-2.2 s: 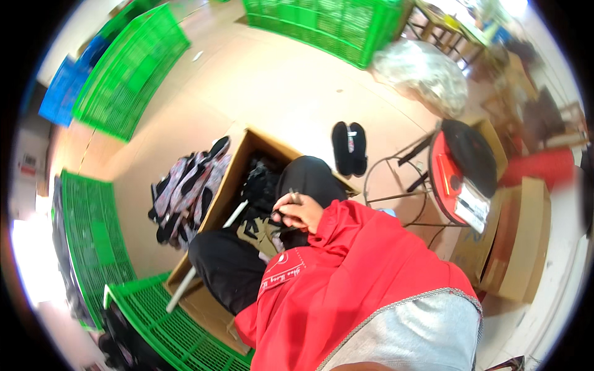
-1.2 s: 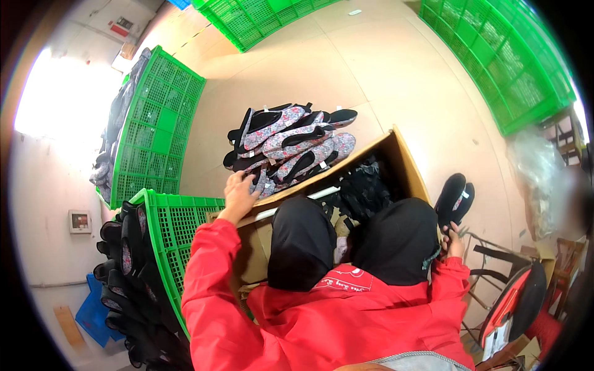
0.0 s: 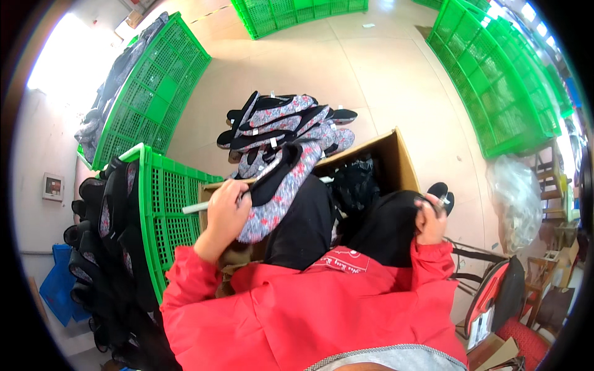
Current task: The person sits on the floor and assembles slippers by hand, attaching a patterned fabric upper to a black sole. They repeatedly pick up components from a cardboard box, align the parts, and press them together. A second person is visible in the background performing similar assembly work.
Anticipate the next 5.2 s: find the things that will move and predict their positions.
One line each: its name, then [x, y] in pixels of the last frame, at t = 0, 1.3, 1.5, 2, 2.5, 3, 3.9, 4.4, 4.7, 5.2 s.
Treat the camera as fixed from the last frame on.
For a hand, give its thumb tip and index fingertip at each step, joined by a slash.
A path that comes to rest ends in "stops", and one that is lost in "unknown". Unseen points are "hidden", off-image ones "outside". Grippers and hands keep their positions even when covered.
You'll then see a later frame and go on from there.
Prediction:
black slipper with floral lining: [278, 188] [301, 277] [295, 276] [302, 273] stops
metal thread snips: [433, 206] [344, 236] [342, 234] [336, 242] [436, 228] [335, 258] [333, 245] stops
left hand: [247, 197]/[245, 192] [320, 260]/[317, 256] [321, 257]/[313, 255] [318, 255]/[316, 255] [316, 244]/[320, 241] [316, 235]/[312, 240] [323, 235]/[325, 236] [326, 236]/[326, 239] stops
right hand: [423, 205]/[424, 196] [329, 240]/[328, 240] [330, 237]/[326, 238] [324, 248]/[321, 239] [443, 223]/[438, 222] [335, 262]/[332, 257] [332, 249]/[334, 249] [334, 245]/[335, 248] stops

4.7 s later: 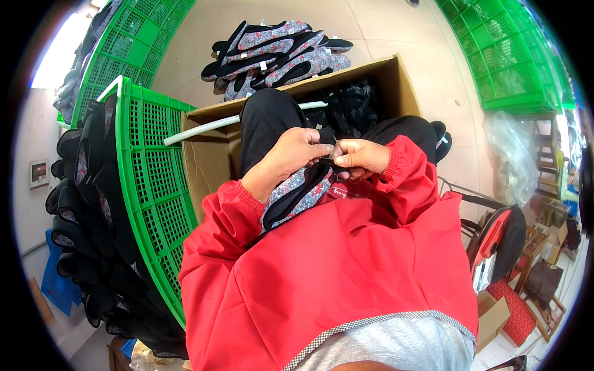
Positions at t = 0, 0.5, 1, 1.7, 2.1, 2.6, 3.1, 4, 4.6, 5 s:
black slipper with floral lining: [297, 193] [297, 193] [298, 193] [300, 190] [298, 191] [300, 187] [300, 187] [313, 158] [309, 179] [299, 198]
metal thread snips: [332, 158] [334, 158] [333, 158] [345, 150] [329, 173] [328, 168] [330, 164] [332, 92] [341, 126] [324, 144]
left hand: [326, 150]/[325, 155] [330, 150]/[326, 156] [330, 150]/[325, 157] [297, 132]/[300, 112] [306, 164]/[311, 154] [303, 160]/[304, 152] [305, 163]/[298, 156] [296, 130]/[300, 121] [290, 150]/[298, 128] [301, 178]/[302, 176]
right hand: [336, 158]/[336, 162] [338, 158]/[337, 163] [336, 160]/[337, 162] [351, 155]/[348, 157] [331, 180]/[330, 170] [320, 174]/[323, 165] [330, 164]/[328, 160] [317, 112]/[336, 81] [331, 145]/[326, 110] [331, 171]/[301, 139]

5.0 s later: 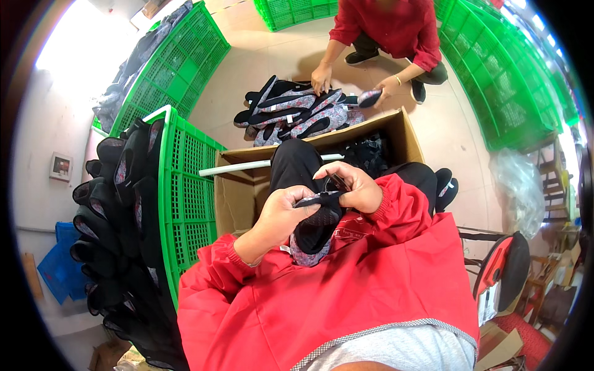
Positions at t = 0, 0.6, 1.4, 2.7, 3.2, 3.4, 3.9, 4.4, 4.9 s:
black slipper with floral lining: [314, 223] [307, 238] [287, 195] [305, 200] [313, 202] [314, 204] [317, 197] [357, 167] [343, 197]
metal thread snips: [335, 181] [326, 205] [354, 178] [349, 194] [337, 189] [336, 189] [353, 192] [402, 184] [366, 173]
left hand: [316, 207]/[317, 205] [293, 232]/[306, 215] [228, 195]/[239, 190] [321, 182]/[318, 180] [326, 181]/[323, 179] unknown
right hand: [340, 203]/[318, 176] [326, 225]/[307, 206] [333, 190]/[333, 178] [344, 205]/[339, 189] [342, 195]/[335, 189] [340, 196]/[334, 190] [336, 208]/[337, 193] [385, 187]/[390, 180] [351, 212]/[360, 207]

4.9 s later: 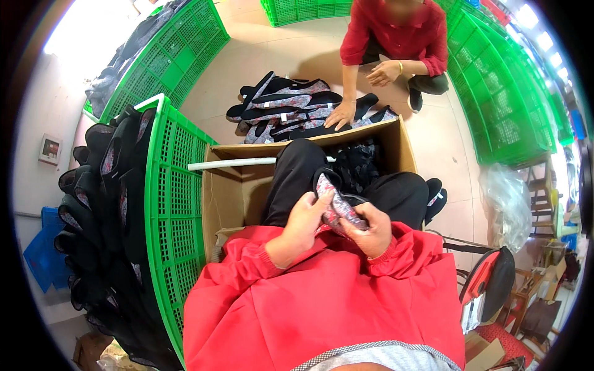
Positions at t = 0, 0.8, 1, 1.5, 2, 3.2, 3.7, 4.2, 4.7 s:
black slipper with floral lining: [336, 204] [296, 195] [291, 193] [290, 196] [290, 195] [278, 191] [284, 192] [295, 185] [309, 170]
metal thread snips: [361, 181] [304, 162] [300, 165] [299, 165] [300, 164] [310, 166] [356, 162] [331, 169] [344, 162]
left hand: [327, 191]/[329, 198] [281, 178]/[277, 177] [277, 191]/[279, 191] [275, 197]/[278, 201] [287, 200]/[277, 193] [259, 183]/[259, 175] [263, 190]/[256, 171] [285, 183]/[275, 182] [316, 179]/[302, 177]
right hand: [343, 220]/[353, 215] [288, 183]/[293, 175] [285, 177]/[290, 174] [286, 178]/[289, 173] [286, 176]/[290, 172] [297, 179]/[292, 160] [333, 167]/[333, 162] [311, 175]/[309, 174] [325, 171]/[327, 167]

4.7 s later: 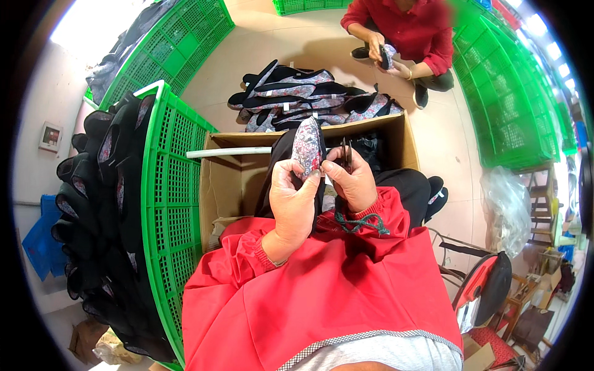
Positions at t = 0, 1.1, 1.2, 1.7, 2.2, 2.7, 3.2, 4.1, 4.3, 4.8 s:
black slipper with floral lining: [309, 162] [375, 91] [376, 89] [370, 96] [371, 96] [380, 85] [379, 83] [377, 85] [377, 85] [370, 92]
metal thread snips: [346, 156] [402, 92] [401, 94] [392, 99] [393, 103] [398, 104] [398, 102] [397, 102] [397, 102] [382, 110]
left hand: [316, 172]/[302, 169] [383, 88]/[374, 80] [381, 87]/[372, 80] [374, 89]/[365, 81] [370, 84]/[362, 78] [380, 77]/[375, 70] [380, 78]/[375, 72] [378, 80]/[373, 76] stops
right hand: [326, 165]/[328, 160] [391, 91]/[389, 90] [390, 94]/[388, 91] [382, 101]/[379, 97] [383, 105]/[380, 100] [389, 104]/[385, 99] [390, 104]/[386, 100] [390, 104]/[385, 101] [390, 104]/[385, 101] [375, 114]/[372, 110]

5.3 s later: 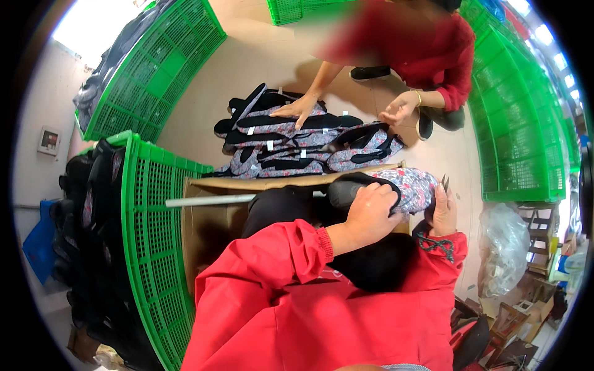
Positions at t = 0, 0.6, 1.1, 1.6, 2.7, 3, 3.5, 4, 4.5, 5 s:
black slipper with floral lining: [388, 190] [350, 279] [290, 272] [291, 263] [279, 245] [265, 262] [280, 269] [278, 247] [280, 252] [262, 272]
metal thread snips: [445, 185] hidden hidden hidden hidden hidden hidden [300, 237] [310, 245] [292, 254]
left hand: [399, 216]/[391, 207] [345, 262]/[346, 263] [289, 253]/[287, 254] [285, 243]/[277, 241] [273, 271]/[268, 272] [245, 261]/[243, 259] [269, 273]/[268, 258] [270, 216]/[268, 216] [259, 234]/[262, 224] [213, 241]/[229, 211]
right hand: [442, 182]/[431, 178] [355, 290]/[368, 275] [290, 282]/[301, 274] [289, 260]/[301, 250] [277, 235]/[287, 232] [288, 270]/[290, 254] [292, 252]/[302, 245] [287, 247]/[296, 243] [291, 249]/[300, 248] [280, 266]/[282, 261]

